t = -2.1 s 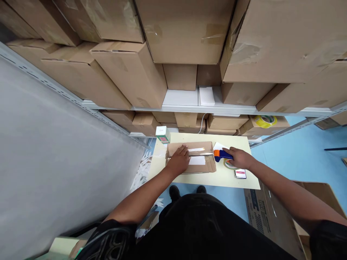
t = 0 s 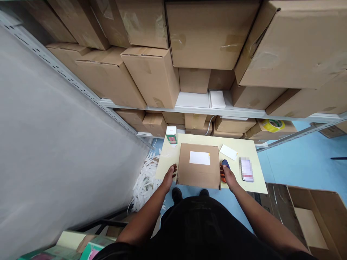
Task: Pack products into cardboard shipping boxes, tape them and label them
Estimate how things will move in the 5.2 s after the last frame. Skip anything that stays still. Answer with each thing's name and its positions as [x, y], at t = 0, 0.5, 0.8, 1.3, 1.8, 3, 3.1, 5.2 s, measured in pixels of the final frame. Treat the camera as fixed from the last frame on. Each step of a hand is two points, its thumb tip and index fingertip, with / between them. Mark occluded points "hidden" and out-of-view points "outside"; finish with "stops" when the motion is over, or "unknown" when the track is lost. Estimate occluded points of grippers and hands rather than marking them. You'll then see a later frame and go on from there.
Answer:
brown cardboard shipping box with white label: [199, 165] [201, 166] [200, 168] [201, 160] [201, 160] [201, 167] [198, 174] hidden
right hand: [222, 165]/[217, 166] [229, 162]/[220, 164] [226, 161]/[218, 163] [228, 159]/[221, 159] [234, 163]/[228, 164] [226, 162]/[223, 161] [221, 164]/[220, 162] unknown

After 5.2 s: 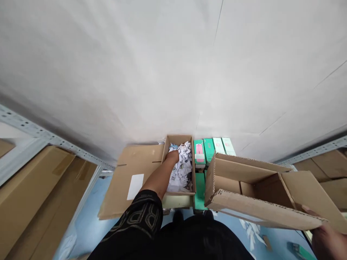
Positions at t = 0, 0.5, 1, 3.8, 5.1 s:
brown cardboard shipping box with white label: hidden [249, 196] [243, 194] outside outside
crumpled white packing paper: hidden [180, 144] [228, 168] outside outside
left hand: [178, 160]/[177, 154] [172, 147]/[171, 148] [213, 172]/[213, 169] outside outside

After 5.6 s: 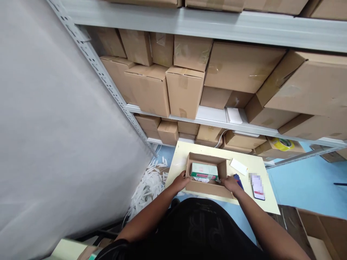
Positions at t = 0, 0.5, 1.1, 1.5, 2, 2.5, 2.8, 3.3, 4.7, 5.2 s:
brown cardboard shipping box with white label: [206, 176] [202, 169] [164, 202] outside outside outside outside outside [206, 210] [214, 171]
crumpled white packing paper: hidden hidden hidden hidden hidden hidden outside outside [201, 171] [201, 171]
left hand: [190, 178]/[189, 171] [171, 183]/[174, 181] outside unknown
right hand: [221, 179]/[222, 180] [221, 168]/[220, 170] [185, 195]/[186, 197] outside outside outside outside outside [231, 206]/[232, 208] [233, 178]/[232, 180]

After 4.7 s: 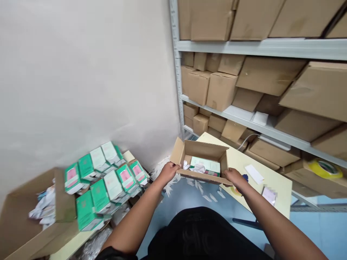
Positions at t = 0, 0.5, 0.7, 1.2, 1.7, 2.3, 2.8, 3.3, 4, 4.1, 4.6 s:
brown cardboard shipping box with white label: [202, 162] [223, 150] [220, 147] [222, 145] [226, 144] [224, 141] [223, 143] [224, 143] [223, 144] stops
left hand: [181, 165]/[179, 170] [205, 148]/[202, 152] [204, 144]/[202, 147] [206, 136]/[207, 131] [217, 145]/[225, 141] [214, 134]/[216, 130] [207, 143]/[212, 137] [207, 148]/[213, 140] [210, 140]/[211, 131] [212, 137]/[213, 128] [213, 147]/[218, 144]
right hand: [222, 172]/[222, 175] [235, 165]/[235, 168] [232, 161]/[232, 164] [245, 163]/[251, 167] [249, 161]/[252, 162] [231, 160]/[230, 156] [230, 158]/[230, 156] [234, 149]/[238, 145] [235, 159]/[239, 155] [232, 160]/[236, 156] [240, 170]/[241, 171]

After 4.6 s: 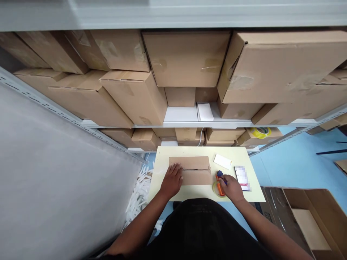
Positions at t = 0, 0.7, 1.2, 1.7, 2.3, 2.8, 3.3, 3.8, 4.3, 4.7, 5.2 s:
brown cardboard shipping box with white label: [190, 171] [191, 171] [189, 174] [186, 179] [186, 179] [186, 179] [189, 175] [190, 172] stops
blue and orange tape dispenser: [220, 184] [222, 183] [192, 162] [183, 170] [182, 173] [188, 170] [186, 168] [202, 166] [226, 168] [224, 183] [220, 182]
left hand: [181, 177]/[184, 168] [180, 175]/[185, 169] [181, 175]/[184, 169] [175, 165]/[180, 169] [174, 168]/[176, 174] [164, 172]/[166, 176] [176, 175]/[174, 163] [178, 176]/[175, 163] [178, 176]/[175, 163] [179, 176]/[175, 162] [170, 188]/[169, 174]
right hand: [219, 180]/[219, 177] [227, 182]/[227, 183] [200, 164]/[195, 152] [195, 171]/[186, 160] [191, 173]/[183, 163] [196, 171]/[190, 161] [194, 170]/[189, 159] [209, 168]/[203, 157] [231, 171]/[225, 161] [222, 179]/[221, 177] [223, 182]/[225, 181]

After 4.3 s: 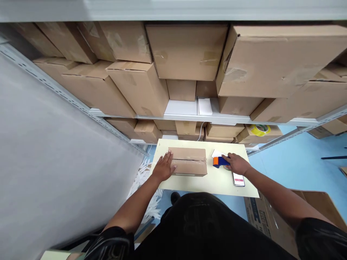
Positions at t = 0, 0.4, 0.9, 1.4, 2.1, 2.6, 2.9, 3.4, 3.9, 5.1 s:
brown cardboard shipping box with white label: [187, 162] [187, 162] [186, 162] [187, 162] [187, 153] [188, 157] stops
blue and orange tape dispenser: [221, 162] [219, 177] [216, 176] [218, 176] [218, 176] [218, 176] [216, 175] [218, 172] [214, 182] [205, 186]
left hand: [175, 166]/[173, 153] [176, 166]/[173, 153] [167, 177]/[167, 165] [173, 174]/[171, 170] [172, 156]/[172, 157] [172, 161]/[171, 163] [176, 166]/[174, 162] [207, 163]/[205, 169] [205, 171]/[205, 173] [205, 162]/[207, 159]
right hand: [226, 165]/[222, 155] [217, 172]/[217, 171] [218, 176]/[221, 175] [204, 182]/[203, 170] [201, 154]/[202, 155] [210, 165]/[208, 164] [218, 176]/[220, 174] [222, 175]/[221, 167] [215, 187]/[220, 178] [209, 185]/[207, 182]

